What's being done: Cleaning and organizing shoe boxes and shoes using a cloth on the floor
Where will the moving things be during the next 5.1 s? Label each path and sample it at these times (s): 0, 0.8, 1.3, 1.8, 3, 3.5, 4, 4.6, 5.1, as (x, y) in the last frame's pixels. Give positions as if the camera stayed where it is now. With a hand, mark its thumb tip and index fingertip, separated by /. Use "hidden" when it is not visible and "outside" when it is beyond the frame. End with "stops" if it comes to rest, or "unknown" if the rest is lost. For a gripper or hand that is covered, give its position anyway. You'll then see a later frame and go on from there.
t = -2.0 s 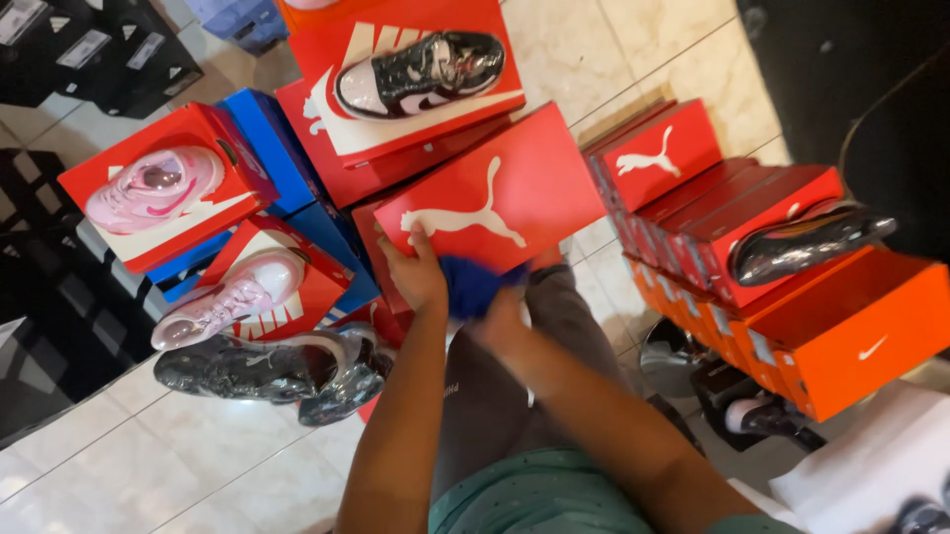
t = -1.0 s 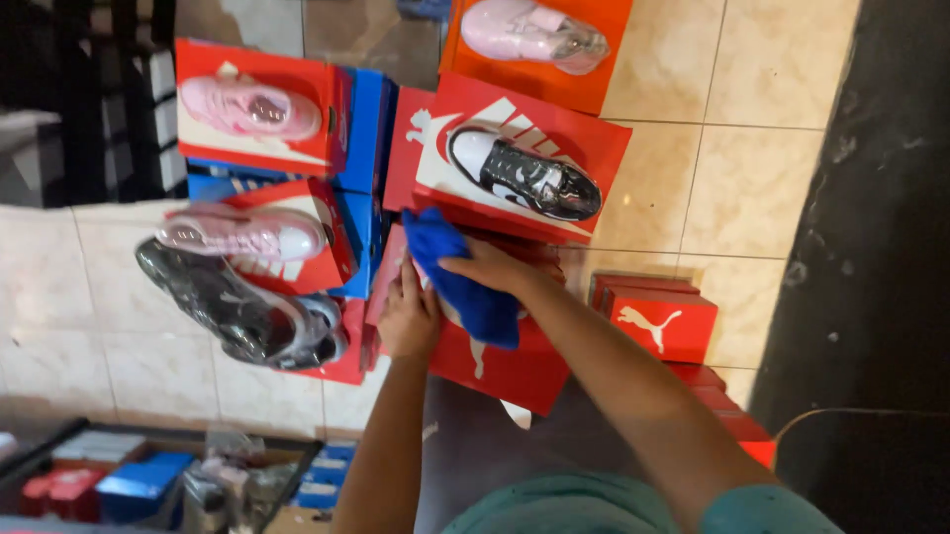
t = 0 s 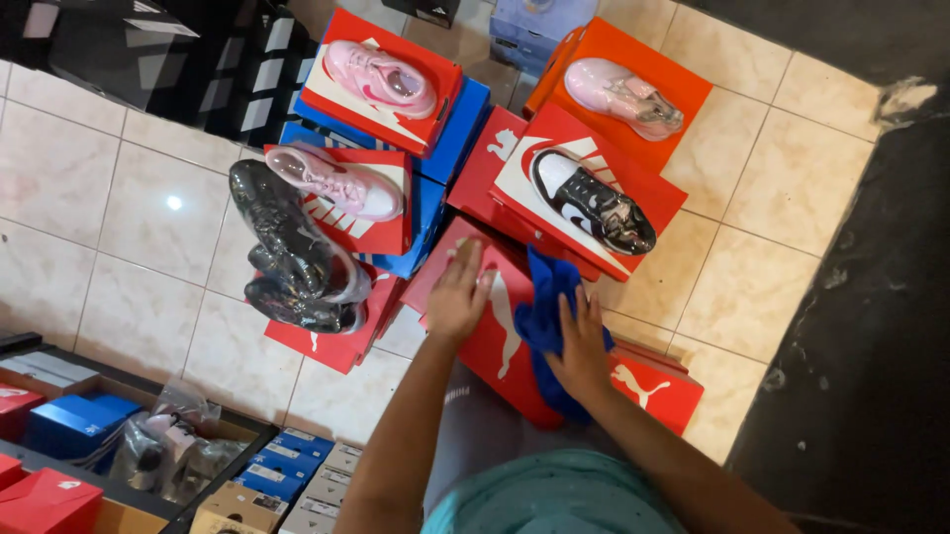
blue cloth: (555, 329) (456, 272) (459, 271) (426, 360) (632, 285) (624, 285) (609, 284) (603, 275) (608, 305)
red shoe box with white Puma logo: (512, 329) (495, 328) (499, 331) (487, 321) (507, 287) (495, 285) (487, 285) (501, 293) (499, 295)
left hand: (492, 277)/(481, 242) (460, 255)/(456, 243) (459, 252)/(462, 244) (408, 328)/(427, 332) (626, 322)/(627, 309) (607, 316)/(623, 308) (590, 316)/(596, 298) (588, 301)/(591, 295) (589, 321)/(594, 312)
right hand: (546, 352)/(562, 297) (509, 364)/(560, 305) (516, 365)/(562, 309) (520, 342)/(556, 292) (604, 350)/(604, 315) (595, 348)/(602, 316) (588, 353)/(611, 304) (602, 359)/(624, 303) (597, 363)/(618, 308)

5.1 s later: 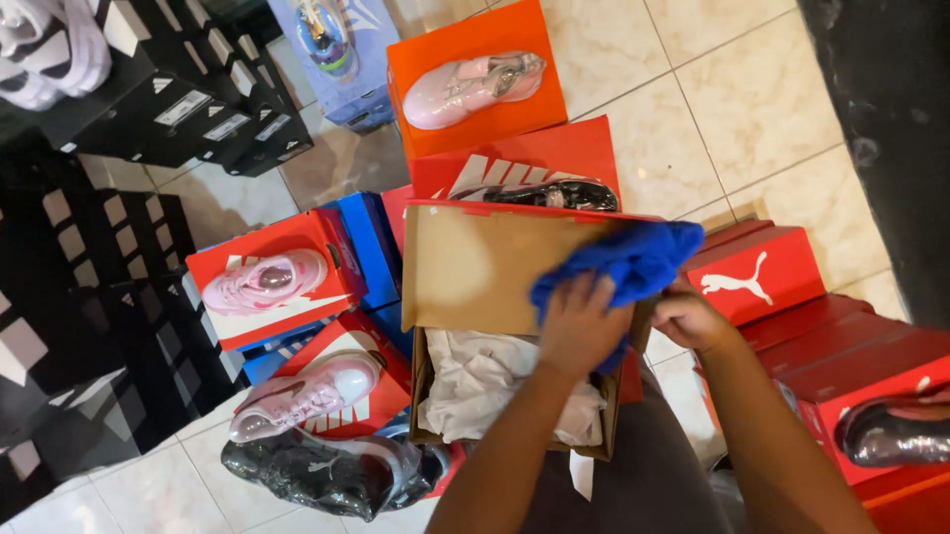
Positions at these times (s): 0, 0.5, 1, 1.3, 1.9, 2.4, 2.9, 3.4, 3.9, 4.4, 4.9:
blue cloth: (617, 270) (559, 232) (545, 411) outside (420, 445) (687, 446) (752, 356) (756, 343) (752, 340) (726, 426) (533, 503)
red shoe box with white Puma logo: (520, 338) (521, 336) (535, 327) (515, 367) (538, 357) (820, 341) (816, 282) (805, 278) (798, 272) (834, 261) (834, 261)
left hand: (613, 299)/(610, 287) (594, 276)/(587, 267) (517, 419)/(529, 395) (419, 508)/(417, 492) (429, 412)/(381, 375) (709, 392)/(670, 357) (767, 316)/(732, 301) (761, 310)/(731, 296) (758, 304)/(726, 295) (724, 407)/(710, 397) (526, 522)/(516, 499)
right hand: (659, 324)/(632, 258) (658, 331)/(636, 262) (683, 345)/(666, 300) (642, 375)/(627, 338) (620, 382)/(624, 343) (923, 353)/(905, 308) (878, 279)/(869, 254) (857, 270)/(854, 249) (842, 259)/(844, 239) (771, 305)/(760, 292) (556, 515)/(540, 465)

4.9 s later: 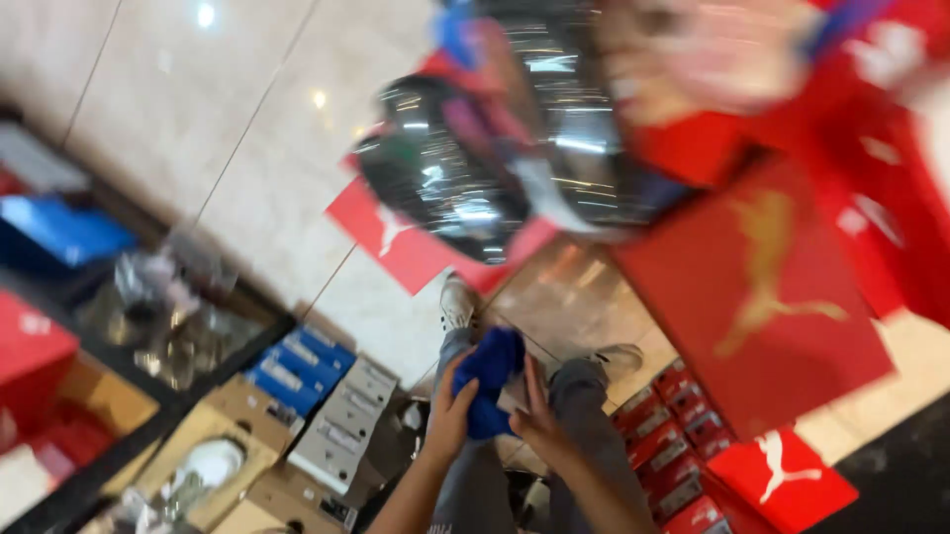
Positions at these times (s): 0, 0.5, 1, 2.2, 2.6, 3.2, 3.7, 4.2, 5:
blue cloth: (491, 378) (413, 301) (356, 277) outside outside outside outside outside outside
red shoe box with white Puma logo: (389, 234) (361, 208) (337, 218) (874, 490) (866, 435) outside outside (941, 381) outside
left hand: (473, 384)/(475, 358) (359, 214)/(344, 197) (351, 234)/(340, 214) (759, 418)/(702, 353) (787, 376)/(744, 315) outside/(924, 247) (890, 287)/(849, 237) (906, 258)/(834, 219) (925, 255)/(867, 228)
right hand: (514, 411)/(524, 362) (415, 270)/(412, 279) (357, 267)/(347, 276) outside outside/(933, 493) outside outside outside outside

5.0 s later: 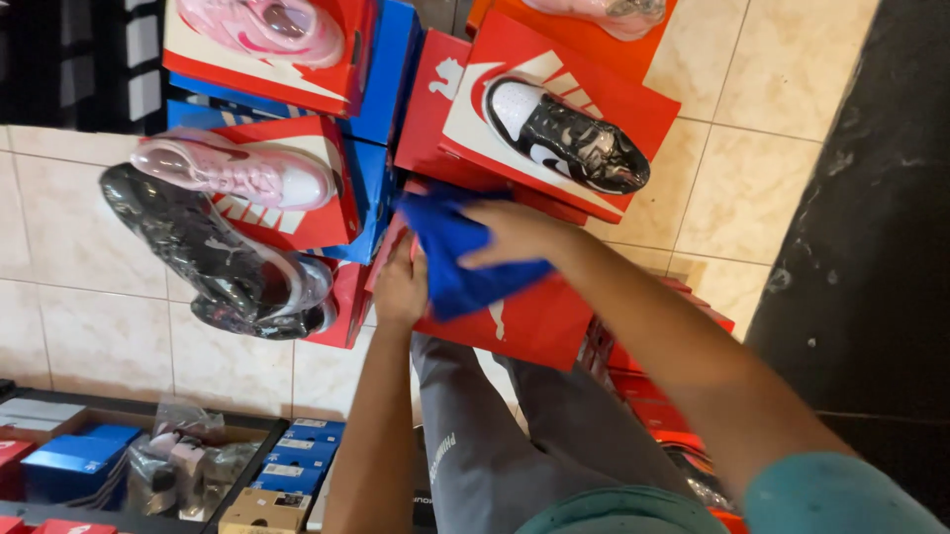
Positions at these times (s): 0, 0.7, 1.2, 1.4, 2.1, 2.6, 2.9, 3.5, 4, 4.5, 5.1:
blue cloth: (463, 255) (468, 257) (507, 272) (484, 276) (570, 286) (564, 301) (569, 271) (485, 272) (454, 243) (450, 301) (462, 304)
red shoe box with white Puma logo: (502, 297) (508, 285) (512, 280) (507, 282) (502, 278) (500, 279) (491, 278) (523, 287) (521, 278) (471, 276) (468, 250)
left hand: (421, 248)/(418, 233) (412, 243)/(412, 232) (419, 245)/(420, 234) (414, 249)/(415, 229) (428, 240)/(417, 223) (458, 248)/(419, 227) (458, 247)/(415, 229) (467, 294)/(447, 252) (442, 232)/(440, 227) (458, 329)/(444, 311) (466, 324)/(455, 303)
right hand: (470, 269)/(465, 219) (445, 287)/(436, 236) (478, 290)/(482, 243) (448, 301)/(447, 262) (540, 308)/(597, 271) (555, 309)/(589, 277) (561, 286)/(602, 264) (536, 284)/(544, 249) (519, 286)/(568, 232) (506, 281)/(522, 221) (503, 263)/(515, 215)

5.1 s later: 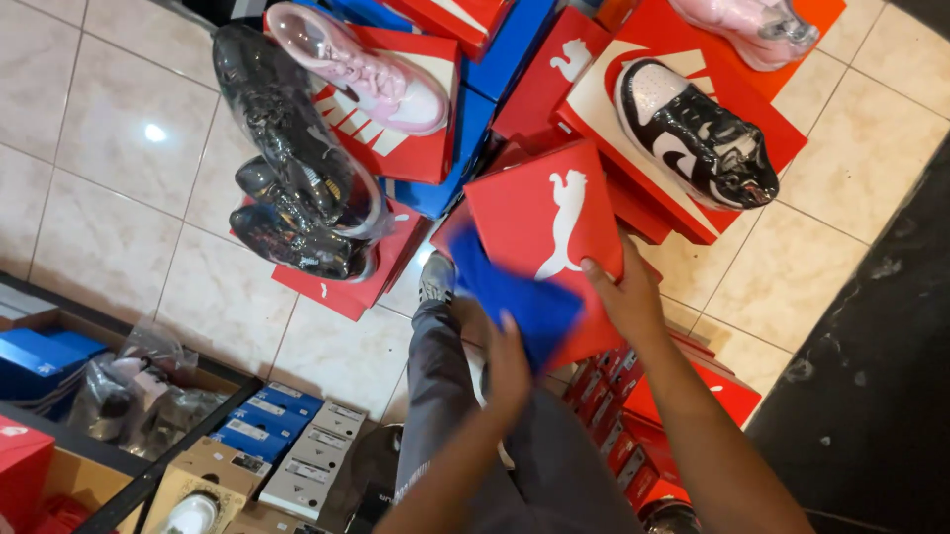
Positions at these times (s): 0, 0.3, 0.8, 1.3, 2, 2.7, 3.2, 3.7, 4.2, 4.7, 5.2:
blue cloth: (512, 301) (497, 266) (542, 350) (502, 291) (682, 299) (713, 310) (712, 314) (713, 310) (745, 318) (728, 298) (737, 279)
red shoe box with white Puma logo: (546, 245) (544, 256) (549, 250) (555, 242) (595, 279) (606, 276) (595, 278) (585, 271) (627, 283) (609, 284) (608, 290)
left hand: (512, 322)/(503, 300) (499, 260)/(478, 249) (522, 353)/(513, 327) (504, 289)/(487, 277) (698, 336)/(680, 302) (735, 357)/(721, 337) (726, 357)/(726, 339) (720, 343)/(735, 329) (749, 360)/(758, 343) (732, 344)/(727, 334) (759, 333)/(737, 311)
right hand: (582, 267)/(604, 227) (579, 266)/(604, 228) (580, 263)/(607, 226) (583, 253)/(613, 221) (713, 403)/(704, 336) (709, 406)/(699, 353) (709, 398)/(690, 355) (702, 388)/(691, 347) (744, 394)/(737, 346) (726, 406)/(706, 374) (722, 410)/(719, 371)

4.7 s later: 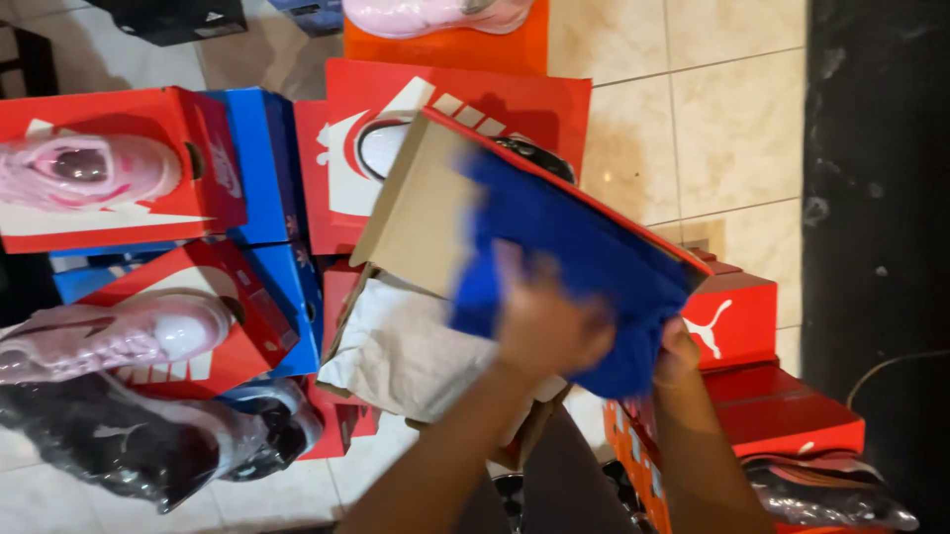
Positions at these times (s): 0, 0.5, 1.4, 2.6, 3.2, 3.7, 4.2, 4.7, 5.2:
blue cloth: (572, 274) (561, 258) outside (724, 464) (702, 429) (703, 432) (576, 469) (398, 519) (377, 441)
red shoe box with white Puma logo: (490, 304) (493, 308) (488, 360) (756, 371) (733, 348) (733, 354) (736, 322) (736, 322) hidden
left hand: (597, 319)/(592, 308) (607, 300)/(582, 285) outside (705, 422)/(675, 404) (688, 390)/(673, 400) (692, 389)/(667, 385) (562, 445)/(563, 451) (365, 515)/(395, 493) (336, 417)/(336, 412)
right hand: (676, 335)/(641, 315) (675, 341)/(653, 303) (610, 439)/(625, 373) (828, 388)/(830, 348) (792, 352)/(800, 322) (792, 358)/(803, 326) (611, 406)/(602, 391) (393, 518)/(388, 480) (362, 426)/(377, 433)

